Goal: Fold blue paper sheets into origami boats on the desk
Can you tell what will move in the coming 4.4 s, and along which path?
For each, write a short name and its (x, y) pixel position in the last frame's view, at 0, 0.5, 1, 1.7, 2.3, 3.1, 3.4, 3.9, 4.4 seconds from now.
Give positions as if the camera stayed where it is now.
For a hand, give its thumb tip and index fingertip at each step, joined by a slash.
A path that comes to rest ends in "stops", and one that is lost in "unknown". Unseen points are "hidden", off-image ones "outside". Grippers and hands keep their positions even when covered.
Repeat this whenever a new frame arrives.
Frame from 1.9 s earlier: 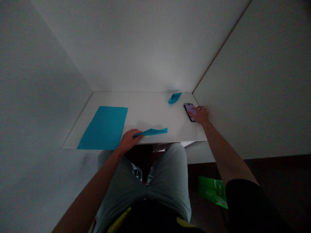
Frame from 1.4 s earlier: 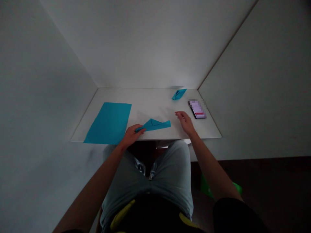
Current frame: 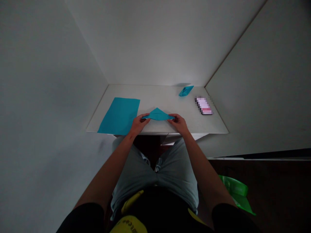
blue folded paper boat: (158, 115) (159, 117) (157, 121) (161, 124) (162, 130) (163, 120) (165, 122) stops
left hand: (150, 119)/(149, 115) (149, 116)/(149, 114) (154, 123)/(153, 118) (154, 122)/(154, 119) (159, 138)/(162, 126) unknown
right hand: (168, 120)/(169, 116) (168, 119)/(169, 115) (161, 120)/(159, 115) (168, 122)/(165, 118) (167, 133)/(164, 126) (171, 118)/(169, 118) (169, 121)/(169, 118) (168, 121)/(169, 118) (170, 120)/(171, 113)

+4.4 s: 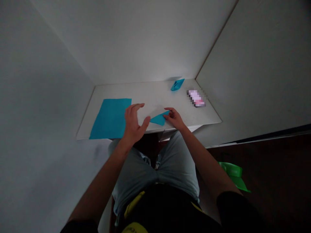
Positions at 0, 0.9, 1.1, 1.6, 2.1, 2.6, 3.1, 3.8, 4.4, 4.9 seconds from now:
blue folded paper boat: (160, 119) (155, 116) (155, 116) (155, 116) (154, 113) (154, 116) (155, 115) (153, 109) (152, 114) (152, 114)
left hand: (149, 114)/(143, 106) (159, 121)/(153, 120) (158, 122)/(152, 120) (154, 118)/(152, 112) (152, 115)/(152, 114) (152, 113)/(152, 114) (152, 113)/(152, 115) (143, 108)/(141, 112) (144, 108)/(147, 115) (137, 107)/(143, 110)
right hand: (164, 116)/(164, 110) (154, 117)/(153, 111) (154, 118)/(152, 111) (157, 117)/(154, 108) (161, 114)/(158, 113) (157, 113)/(158, 116) (159, 112)/(159, 115) (165, 108)/(167, 110) (163, 109)/(163, 115) (164, 112)/(164, 108)

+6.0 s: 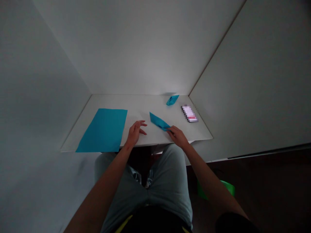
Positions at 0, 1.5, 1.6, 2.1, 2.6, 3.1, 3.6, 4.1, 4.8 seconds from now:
blue folded paper boat: (159, 122) (178, 104) stops
blue paper sheet: (104, 130) (104, 130) (105, 130) (141, 132) (150, 117) (144, 122) (145, 123) (146, 133) (147, 131)
left hand: (139, 121)/(145, 122) (118, 150)/(110, 133) (110, 154)/(109, 139) (138, 145)/(146, 141) (131, 120)/(132, 116) (131, 122)/(129, 121) (130, 124)/(130, 122) (134, 125)/(132, 123) (137, 128)/(134, 121)
right hand: (168, 132)/(164, 130) (161, 124)/(162, 122) (161, 124)/(161, 122) (154, 139)/(148, 133) (161, 115)/(159, 112) (158, 125)/(159, 122) (159, 123)/(158, 122) (159, 124)/(158, 120) (157, 126)/(159, 124)

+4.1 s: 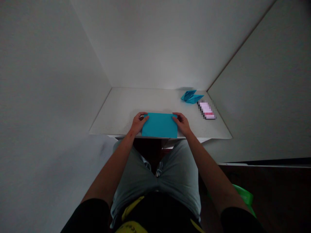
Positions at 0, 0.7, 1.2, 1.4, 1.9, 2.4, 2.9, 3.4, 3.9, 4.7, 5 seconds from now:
blue paper sheet: (160, 125) (161, 124) (161, 127) (161, 126) (162, 128) (161, 124) (162, 124) (163, 125) (167, 115) (162, 124) (163, 124)
left hand: (149, 116)/(147, 114) (151, 119)/(149, 113) (152, 119)/(152, 119) (152, 119)/(152, 119) (155, 122)/(155, 121) (150, 117)/(149, 118) (154, 122)/(153, 114) (160, 131)/(163, 122) (175, 128)/(170, 114) (154, 126)/(157, 120) (160, 134)/(159, 120)
right hand: (174, 117)/(173, 114) (171, 119)/(173, 118) (171, 119)/(172, 121) (171, 119)/(171, 119) (169, 121)/(167, 121) (171, 119)/(172, 117) (172, 118)/(173, 115) (172, 119)/(174, 112) (174, 115)/(179, 105) (165, 123)/(172, 116) (165, 123)/(169, 117)

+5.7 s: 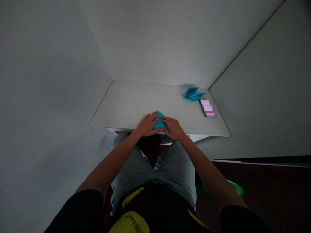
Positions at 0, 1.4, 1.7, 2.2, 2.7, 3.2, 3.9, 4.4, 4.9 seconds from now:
blue paper sheet: (160, 122) (160, 123) (160, 124) (161, 124) (160, 124) (162, 122) (161, 128) stops
left hand: (161, 131)/(160, 117) (154, 131)/(156, 126) (153, 126)/(156, 123) (155, 126)/(159, 124) (152, 132)/(155, 122) (151, 119)/(150, 118) (151, 133)/(153, 124) (150, 127)/(151, 125) (149, 127)/(148, 121)
right hand: (161, 129)/(160, 121) (165, 133)/(162, 125) (166, 128)/(162, 124) (168, 124)/(164, 119) (167, 133)/(166, 123) (175, 121)/(174, 121) (172, 130)/(167, 126) (174, 130)/(170, 129) (172, 128)/(172, 122)

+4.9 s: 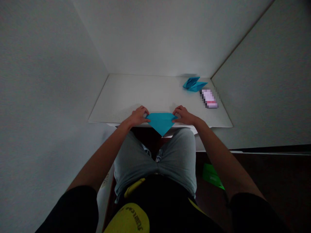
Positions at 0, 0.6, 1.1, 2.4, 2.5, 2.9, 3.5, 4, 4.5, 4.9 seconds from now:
blue paper sheet: (162, 123) (162, 125) (161, 124) (164, 107) (163, 107) (163, 107) (162, 109) (159, 106) (151, 108) (154, 110)
left hand: (149, 121)/(148, 115) (150, 119)/(151, 118) (150, 125)/(154, 120) (155, 113)/(153, 111) (155, 115)/(153, 111) (153, 109)/(153, 108) (153, 115)/(154, 108) (154, 118)/(155, 106) (151, 109)/(152, 110) (148, 107)/(151, 104)
right hand: (172, 121)/(172, 115) (171, 120)/(172, 118) (172, 125)/(167, 120) (176, 109)/(176, 108) (175, 111)/(175, 108) (173, 111)/(173, 108) (167, 107)/(169, 102) (161, 108)/(160, 100) (155, 112)/(152, 101) (160, 108)/(157, 101)

